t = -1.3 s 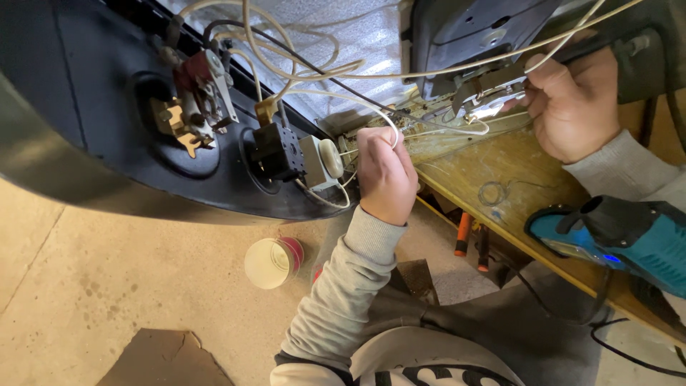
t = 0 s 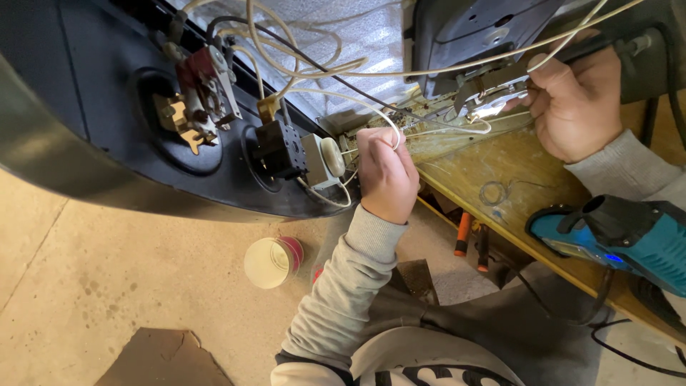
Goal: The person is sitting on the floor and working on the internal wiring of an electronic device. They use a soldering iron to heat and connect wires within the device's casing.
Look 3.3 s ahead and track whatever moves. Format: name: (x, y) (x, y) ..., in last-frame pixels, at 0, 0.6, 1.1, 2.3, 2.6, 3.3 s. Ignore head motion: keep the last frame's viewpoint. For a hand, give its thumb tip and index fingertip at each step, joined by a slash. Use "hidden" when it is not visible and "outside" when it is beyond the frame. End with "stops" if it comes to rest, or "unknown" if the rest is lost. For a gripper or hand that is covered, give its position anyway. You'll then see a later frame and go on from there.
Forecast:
black-handled soldering iron: (551, 60) (554, 59) (555, 58) (561, 50) (565, 49) (572, 49)
right hand: (537, 57)/(536, 50) (544, 57)/(533, 50) (544, 57)/(539, 54) (548, 48)/(547, 38) (552, 46)/(565, 37) (554, 54)/(574, 36)

